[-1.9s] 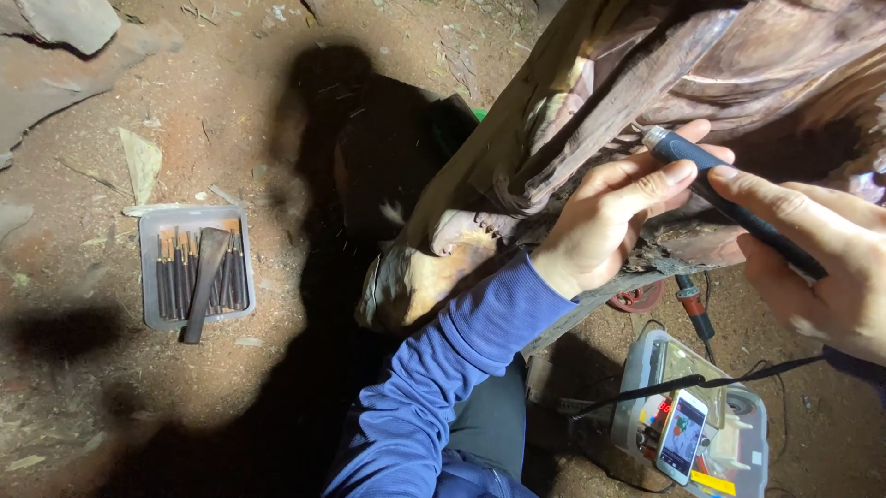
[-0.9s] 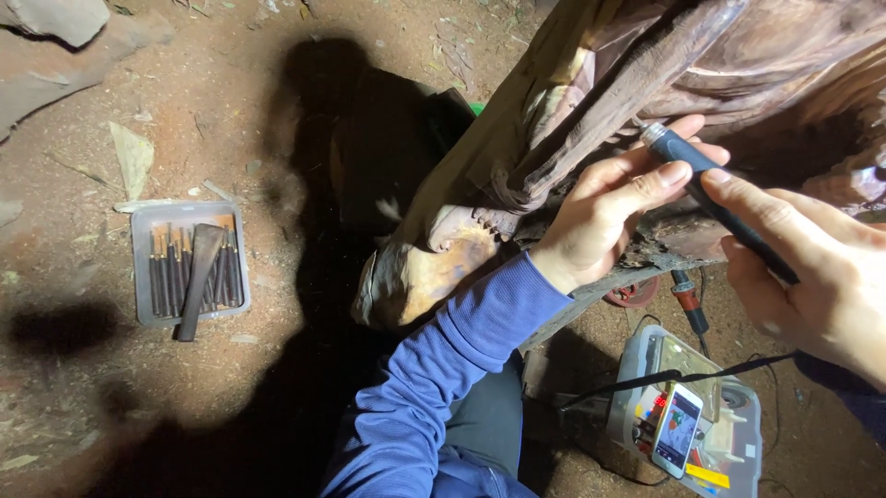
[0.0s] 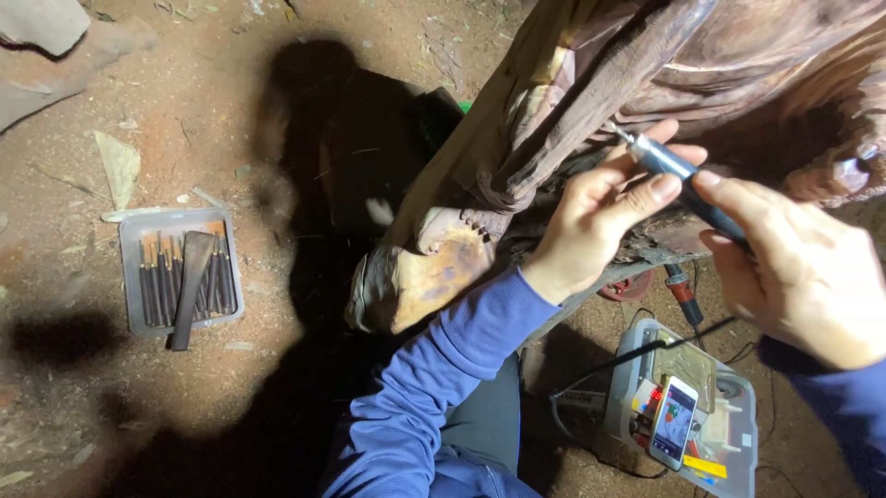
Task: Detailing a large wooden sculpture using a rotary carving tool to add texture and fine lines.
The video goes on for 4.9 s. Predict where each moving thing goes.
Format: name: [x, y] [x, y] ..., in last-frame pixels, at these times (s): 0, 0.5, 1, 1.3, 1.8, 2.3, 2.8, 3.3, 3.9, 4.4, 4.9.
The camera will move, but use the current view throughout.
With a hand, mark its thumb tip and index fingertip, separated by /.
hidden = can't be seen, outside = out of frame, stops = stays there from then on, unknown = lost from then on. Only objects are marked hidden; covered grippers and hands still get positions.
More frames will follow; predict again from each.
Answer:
black rotary carving handpiece: [689, 191] [674, 177] [676, 174] [672, 164] [667, 169] [663, 171] [663, 188] [673, 202] [659, 213] [676, 178] [676, 190]
left hand: [670, 186]/[695, 157] [663, 169]/[684, 146] [665, 161]/[682, 134] [663, 149]/[679, 125] [652, 148]/[673, 125] [653, 148]/[675, 128] [664, 157]/[675, 138] [692, 194]/[707, 193] [649, 204]/[666, 190] [650, 149]/[684, 130] [646, 171]/[669, 138]
right hand: [712, 232]/[708, 177] [691, 216]/[693, 168] [691, 206]/[696, 162] [679, 204]/[689, 154] [674, 212]/[684, 158] [661, 215]/[686, 159] [649, 221]/[682, 169] [634, 225]/[689, 183] [653, 258]/[670, 195] [684, 226]/[685, 145] [688, 236]/[677, 161]

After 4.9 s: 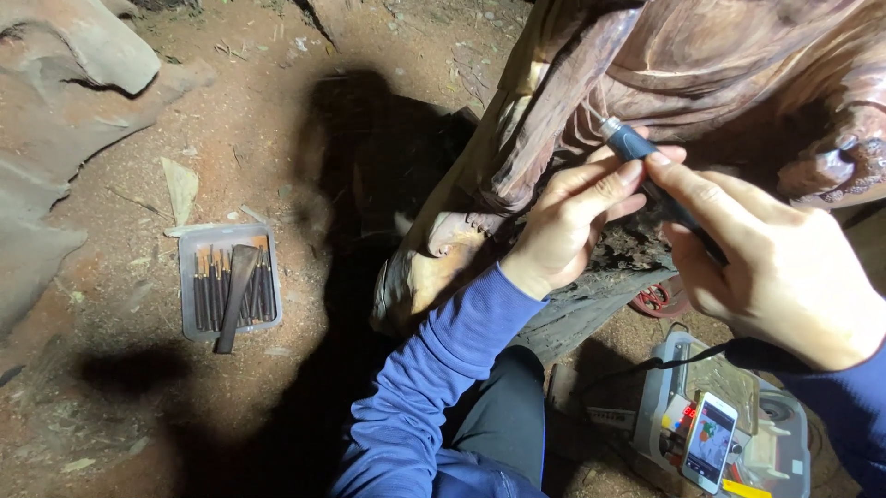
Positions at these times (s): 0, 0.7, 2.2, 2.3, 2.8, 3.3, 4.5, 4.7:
black rotary carving handpiece: [662, 185] [677, 179] [679, 187] [681, 180] [685, 194] [677, 194] [575, 207] [573, 213]
left hand: [633, 169]/[657, 137] [643, 167]/[669, 147] [644, 178]/[665, 152] [644, 170]/[667, 152] [650, 188]/[675, 176] [644, 188]/[666, 170] [579, 199]/[582, 171] [581, 198]/[583, 171]
right hand: [675, 228]/[657, 156] [700, 213]/[671, 143] [708, 213]/[666, 157] [712, 211]/[671, 145] [707, 218]/[669, 164] [698, 214]/[663, 163] [560, 238]/[595, 188] [558, 242]/[593, 193]

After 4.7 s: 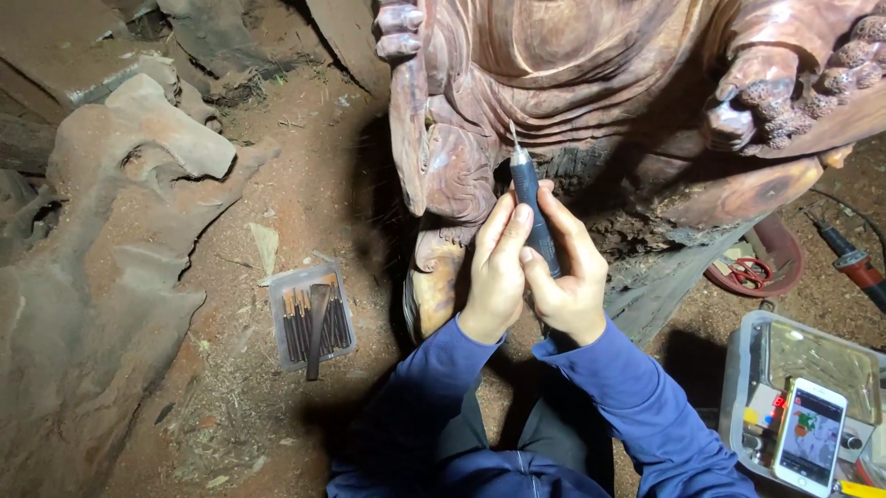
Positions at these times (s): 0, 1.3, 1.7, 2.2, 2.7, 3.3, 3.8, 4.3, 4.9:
black rotary carving handpiece: [533, 216] [538, 219] [550, 218] [545, 211] [548, 211] [562, 201] [624, 282] [626, 298] [592, 295]
left hand: [531, 201]/[536, 173] [534, 211]/[541, 185] [549, 213]/[559, 187] [542, 204]/[554, 180] [549, 206]/[561, 181] [563, 194]/[569, 172] [531, 351]/[512, 337] [540, 357]/[514, 323] [519, 349]/[498, 321]
right hand: [527, 246]/[549, 193] [532, 248]/[554, 199] [541, 246]/[565, 203] [536, 236]/[553, 196] [541, 239]/[557, 200] [553, 224]/[571, 185] [605, 306]/[645, 276] [609, 320]/[649, 290] [575, 316]/[609, 287]

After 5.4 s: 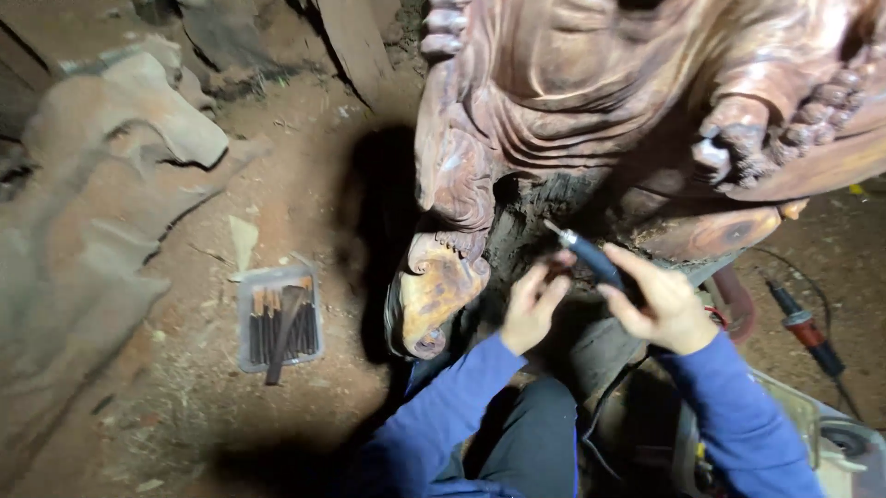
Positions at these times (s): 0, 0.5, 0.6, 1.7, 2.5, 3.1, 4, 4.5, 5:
black rotary carving handpiece: [597, 263] [562, 250] [543, 249] [542, 232] [538, 220] [538, 225] [550, 225] [541, 225] [560, 224]
left hand: [564, 278]/[570, 261] [558, 245]/[563, 235] [538, 247]/[543, 244] [546, 235]/[545, 210] [540, 222]/[542, 196] [545, 230]/[550, 212] [550, 231]/[547, 217] [543, 230]/[548, 214] [559, 233]/[556, 218]
right hand: [605, 288]/[605, 250] [561, 275]/[576, 227] [537, 274]/[557, 235] [535, 252]/[553, 219] [533, 242]/[545, 205] [536, 250]/[547, 214] [547, 249]/[562, 212] [543, 246]/[555, 210] [558, 250]/[572, 213]

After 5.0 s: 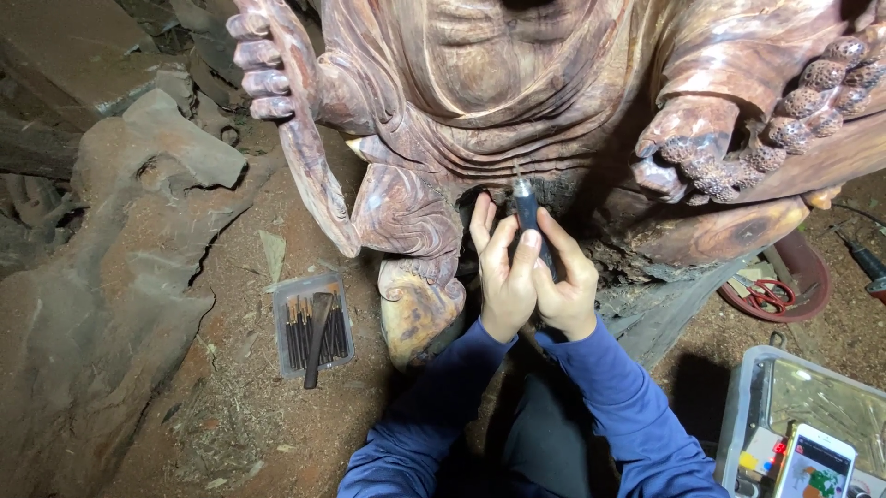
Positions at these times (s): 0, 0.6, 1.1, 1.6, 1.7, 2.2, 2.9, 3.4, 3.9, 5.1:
black rotary carving handpiece: [533, 228] [518, 231] [538, 231] [514, 232] [518, 232] [516, 234] [539, 251] [517, 238] [537, 231] [543, 228]
left hand: [531, 239]/[530, 220] [514, 235]/[522, 215] [539, 237]/[536, 226] [520, 238]/[528, 214] [522, 236]/[525, 215] [521, 236]/[524, 216] [542, 262]/[534, 232] [499, 233]/[519, 189] [528, 225]/[554, 211] [539, 220]/[554, 196]
right hand: [534, 256]/[545, 215] [521, 255]/[525, 214] [540, 257]/[551, 218] [516, 256]/[521, 218] [521, 253]/[529, 215] [518, 257]/[527, 220] [544, 273]/[552, 239] [517, 263]/[523, 218] [536, 255]/[548, 211] [542, 254]/[555, 208]

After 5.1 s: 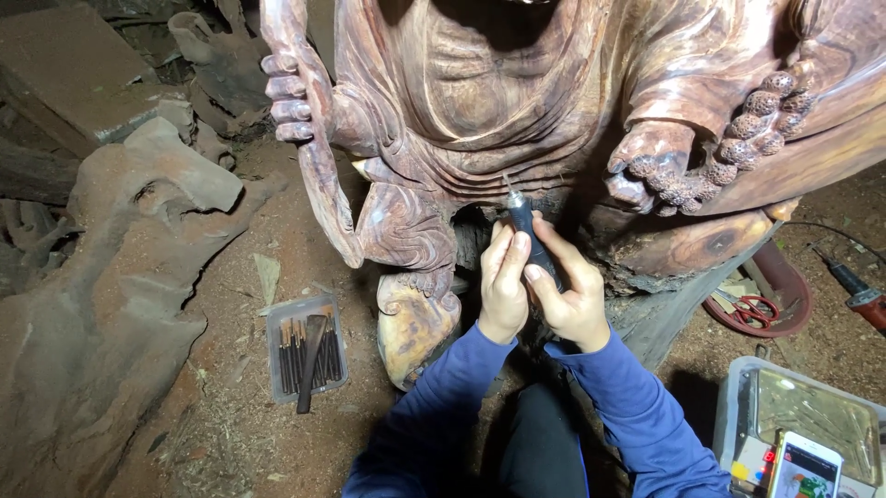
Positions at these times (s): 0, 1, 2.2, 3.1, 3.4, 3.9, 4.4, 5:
black rotary carving handpiece: [530, 241] [531, 276] [524, 219] [489, 217] [479, 209] [535, 325] [521, 352] [535, 408]
right hand: [531, 266]/[541, 221] [527, 301]/[546, 264] [549, 246]/[510, 216] [518, 261]/[485, 209] [503, 252]/[472, 201] [533, 352]/[557, 307] [628, 457]/[615, 455] [628, 486]/[628, 474]

